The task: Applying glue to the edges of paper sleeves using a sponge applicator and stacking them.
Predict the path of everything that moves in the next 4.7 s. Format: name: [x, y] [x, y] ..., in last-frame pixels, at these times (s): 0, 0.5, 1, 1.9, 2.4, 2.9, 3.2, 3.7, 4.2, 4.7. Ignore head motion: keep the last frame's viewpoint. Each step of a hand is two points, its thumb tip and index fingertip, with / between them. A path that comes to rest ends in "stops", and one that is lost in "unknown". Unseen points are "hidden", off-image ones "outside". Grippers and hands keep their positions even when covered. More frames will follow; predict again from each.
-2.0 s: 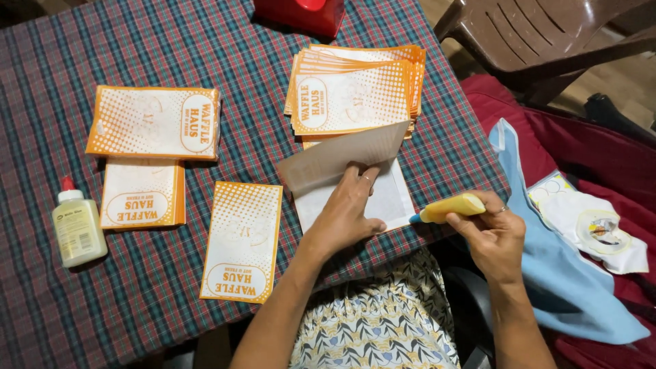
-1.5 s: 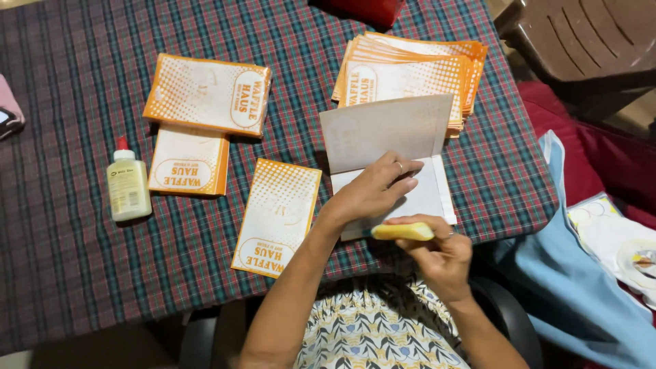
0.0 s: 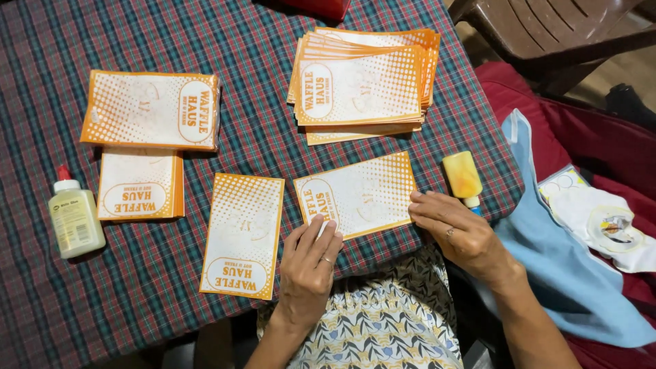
orange and white Waffle Haus paper sleeve: [357, 196] [358, 197] [359, 198] [361, 198] [360, 198] [360, 197] [360, 198] [354, 204] [228, 240] [222, 242]
orange and white Waffle Haus paper sleeve: [360, 88] [360, 88] [360, 88] [360, 88] [360, 88] [360, 88] [360, 88] [360, 88] [360, 105] [351, 200]
left hand: [332, 242]/[341, 236] [330, 243]/[340, 237] [331, 243]/[338, 237] [402, 181]/[390, 153] [313, 198]/[299, 178] [367, 223]/[294, 179] [416, 270]/[374, 194] [317, 235]/[311, 225] [218, 227]/[188, 212] [364, 241]/[354, 220]
right hand: [424, 226]/[412, 217] [418, 226]/[412, 218] [415, 217]/[408, 201] [418, 220]/[393, 162] [420, 221]/[391, 160] [405, 224]/[392, 161] [399, 187]/[405, 167] [386, 137]/[382, 138] [382, 128]/[380, 127] [376, 219]/[372, 221]

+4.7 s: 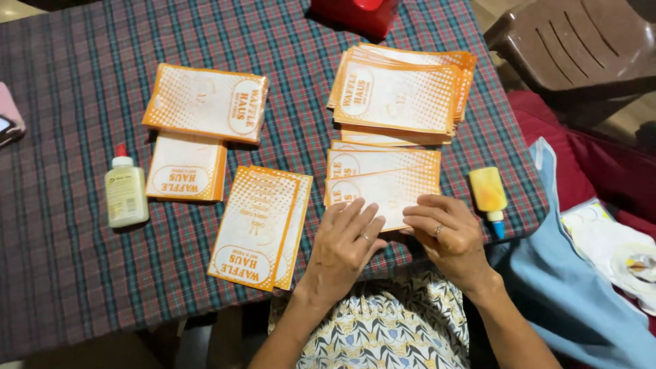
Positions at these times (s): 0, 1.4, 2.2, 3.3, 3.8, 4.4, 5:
yellow glue bottle with blue nozzle: [490, 195] [490, 195] [490, 195] [490, 195] [490, 195] [487, 178] [473, 164]
left hand: [391, 240]/[385, 218] [376, 218]/[375, 220] [415, 213]/[415, 210] [437, 246]/[419, 213] [437, 244]/[418, 200] [432, 221]/[413, 173] [431, 252]/[414, 171]
right hand: [405, 220]/[402, 222] [478, 210]/[448, 208] [465, 217]/[448, 198] [447, 220]/[444, 216] [471, 211]/[485, 203] [487, 185]/[504, 168] [464, 171]/[482, 155]

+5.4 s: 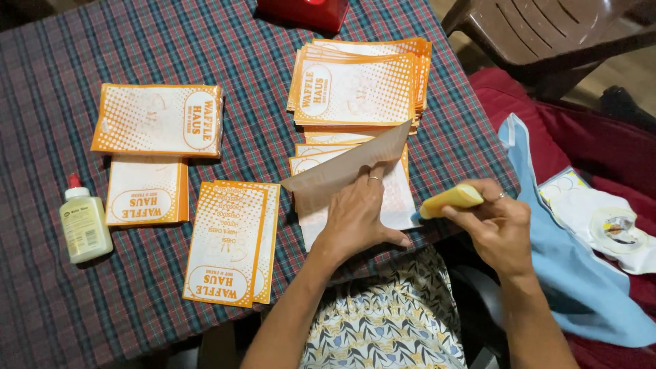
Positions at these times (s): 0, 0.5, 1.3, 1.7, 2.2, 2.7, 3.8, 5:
yellow glue bottle with blue nozzle: [449, 201] [458, 211] [346, 241] [444, 193] [456, 179] [461, 182] stops
left hand: [407, 247]/[382, 160] [406, 229]/[379, 173] [382, 188]/[384, 183] [394, 219]/[387, 218] [340, 244]/[342, 237] [328, 246]/[340, 236] [326, 244]/[337, 237] [366, 224]/[354, 237]
right hand: [447, 210]/[458, 190] [455, 220]/[470, 203] [344, 246]/[347, 230] [455, 188]/[465, 166] [457, 181]/[458, 179] [419, 231]/[408, 222] [414, 230]/[406, 223] [419, 226]/[397, 163]

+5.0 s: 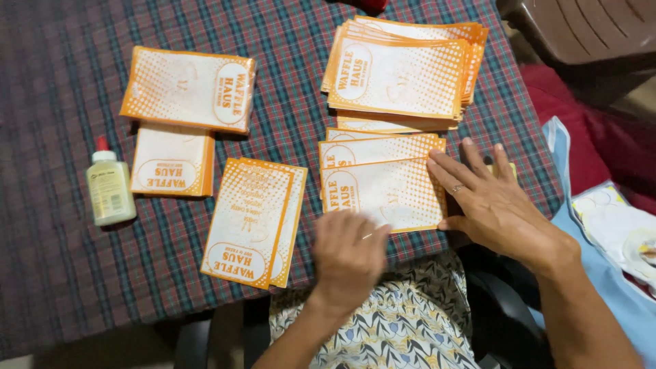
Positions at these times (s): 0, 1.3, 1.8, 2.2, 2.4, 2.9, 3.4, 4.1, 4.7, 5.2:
yellow glue bottle with blue nozzle: [502, 173] [502, 173] [502, 173] [502, 173] [502, 173] [503, 191] [509, 192] [514, 185] [492, 193] [494, 192]
orange and white Waffle Haus paper sleeve: [384, 197] [383, 199] [376, 209] [244, 188] [224, 205] [230, 225] stops
orange and white Waffle Haus paper sleeve: [378, 151] [378, 151] [378, 151] [381, 175] [381, 174] [381, 176] [381, 175] [367, 179] [368, 187] [364, 179]
left hand: [394, 221]/[379, 233] [396, 239]/[317, 170] [405, 221]/[348, 162] [181, 244]/[201, 193] [232, 260]/[219, 224] [370, 218]/[371, 194] [368, 201]/[363, 198] [353, 186]/[363, 186] [366, 209]/[371, 202] [394, 207]/[381, 210]
right hand: [446, 228]/[432, 160] [428, 217]/[428, 159] [441, 193]/[444, 185] [415, 204]/[409, 170] [417, 206]/[409, 177] [491, 182]/[513, 154] [497, 182]/[504, 173] [518, 180]/[528, 166] [482, 180]/[497, 153] [481, 180]/[492, 155]

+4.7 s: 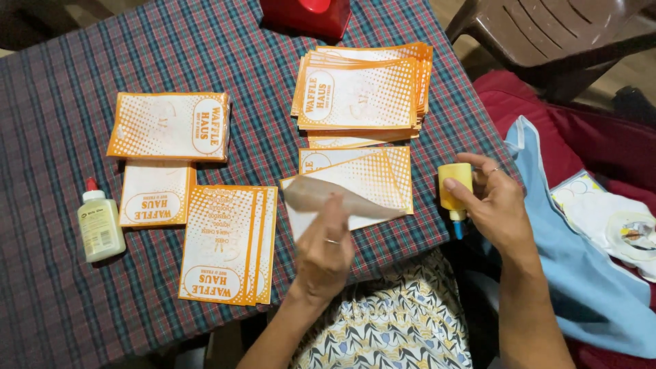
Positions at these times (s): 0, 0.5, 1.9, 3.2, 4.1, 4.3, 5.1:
yellow glue bottle with blue nozzle: [455, 191] [457, 189] [450, 177] [450, 177] [432, 159] [426, 165] [435, 196]
orange and white Waffle Haus paper sleeve: [343, 197] [342, 190] [336, 193] [339, 194] [338, 173] [334, 166] [333, 164]
left hand: [341, 217]/[344, 210] [371, 214]/[360, 218] [376, 199]/[363, 169] [387, 232]/[371, 181] [390, 214]/[370, 154] [388, 225]/[368, 155] [388, 238]/[365, 154]
right hand: [448, 180]/[460, 154] [448, 180]/[456, 156] [405, 207]/[401, 198] [399, 224]/[400, 212] [429, 167]/[444, 148] [423, 171]/[436, 153] [432, 205]/[442, 185]

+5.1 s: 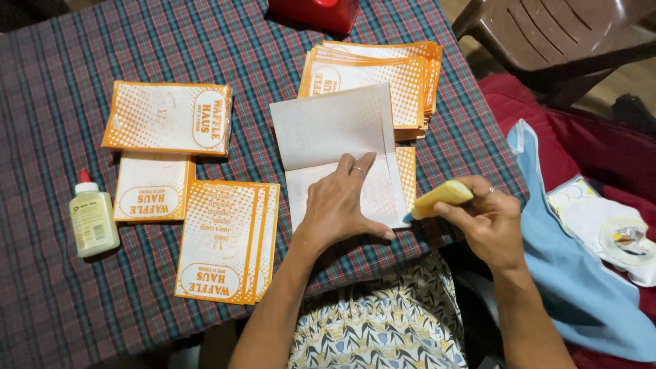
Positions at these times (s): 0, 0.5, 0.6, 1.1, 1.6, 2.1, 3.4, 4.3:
yellow glue bottle with blue nozzle: [441, 199] [448, 204] [446, 204] [370, 223] [324, 226] [454, 172] stops
orange and white Waffle Haus paper sleeve: [339, 164] [343, 172] [342, 169] [342, 168] [339, 163] [343, 195] [342, 193] [350, 195]
left hand: [392, 240]/[371, 154] [387, 222]/[372, 158] [383, 225]/[373, 159] [361, 198]/[370, 173] [356, 182]/[366, 169] [356, 259]/[356, 253] [321, 229]/[320, 222] [322, 226]/[320, 218]
right hand: [436, 208]/[446, 188] [444, 210]/[457, 193] [444, 212]/[456, 195] [369, 230]/[376, 215] [318, 235]/[321, 218] [451, 163]/[461, 142] [394, 219]/[385, 218] [401, 211]/[392, 204]

